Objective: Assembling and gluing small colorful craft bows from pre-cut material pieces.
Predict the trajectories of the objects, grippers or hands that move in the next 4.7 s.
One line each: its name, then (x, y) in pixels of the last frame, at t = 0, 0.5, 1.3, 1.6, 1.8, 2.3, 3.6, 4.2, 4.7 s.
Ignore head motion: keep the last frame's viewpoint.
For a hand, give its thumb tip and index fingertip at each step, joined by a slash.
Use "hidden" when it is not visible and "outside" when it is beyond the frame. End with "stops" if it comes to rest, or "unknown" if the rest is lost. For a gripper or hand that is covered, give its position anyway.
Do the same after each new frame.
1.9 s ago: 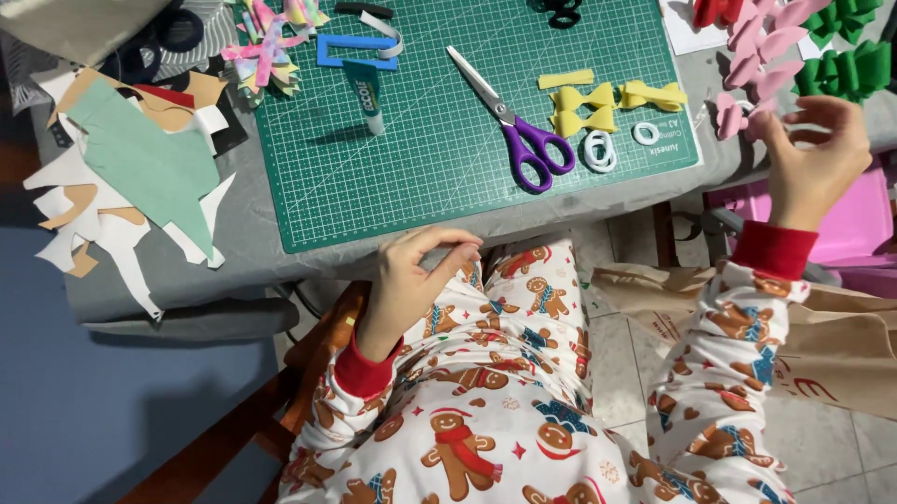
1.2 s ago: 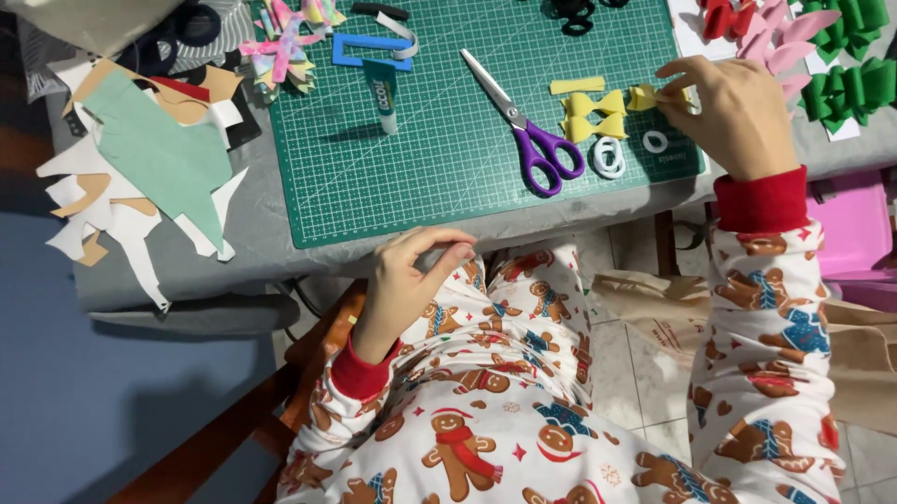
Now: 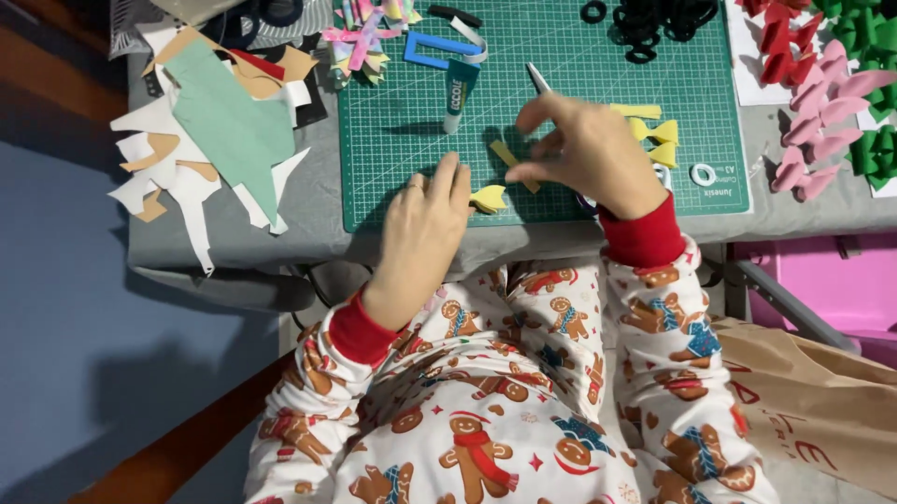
teal glue tube: (458, 90) (458, 91) (559, 154) (527, 178) (517, 181) (508, 181) (512, 182) (517, 183) (494, 193)
left hand: (463, 210)/(457, 170) (457, 132)/(437, 116) (531, 277)/(482, 197) (530, 280)/(483, 206) (528, 282)/(485, 210) (518, 284)/(487, 206) (517, 286)/(500, 203) (517, 283)/(500, 204) (526, 269)/(498, 203)
right hand: (511, 176)/(525, 131) (459, 85)/(476, 66) (589, 147)/(572, 136) (552, 169)/(547, 165) (535, 177)/(536, 176) (519, 180)/(522, 179) (522, 179)/(528, 183) (527, 180)/(534, 185) (500, 190)/(506, 185)

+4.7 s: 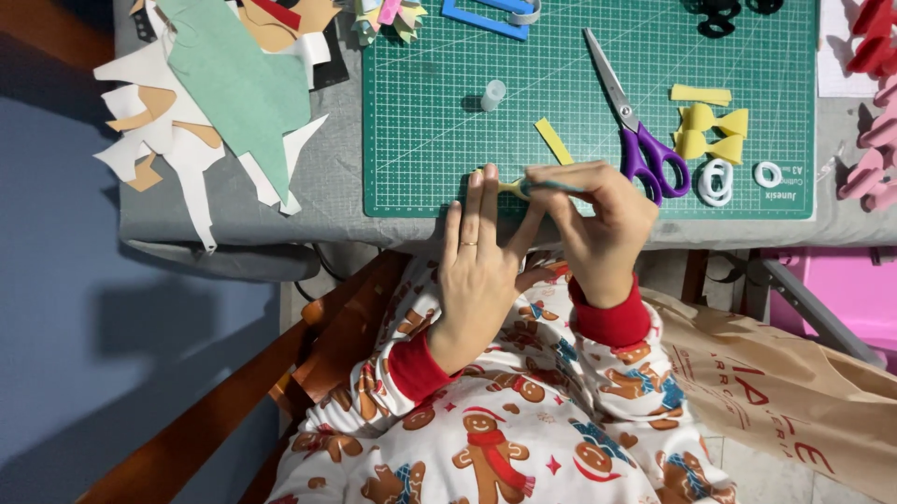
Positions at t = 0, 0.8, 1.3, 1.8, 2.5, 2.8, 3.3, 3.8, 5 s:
yellow bow: (505, 188) (513, 187) (525, 192) stops
teal glue tube: (549, 186) (514, 65) (527, 65) stops
white hair tie: (767, 175) (767, 175) (767, 175) (767, 175) (768, 175) (781, 176) (564, 252) (541, 248) (530, 183)
left hand: (557, 264)/(539, 190) (544, 275)/(544, 197) (558, 277)/(555, 197) (571, 302)/(587, 276) (579, 297)/(596, 274) (576, 285)/(591, 261) (544, 252)/(554, 238) (522, 241)/(529, 225) (514, 184)/(508, 170)
right hand: (550, 179)/(559, 175) (519, 63)/(527, 45) (605, 123)/(638, 74) (769, 181)/(784, 178) (780, 178)/(792, 178) (793, 179)/(816, 178) (569, 258)/(590, 251) (546, 247)/(564, 244) (532, 183)/(552, 164)

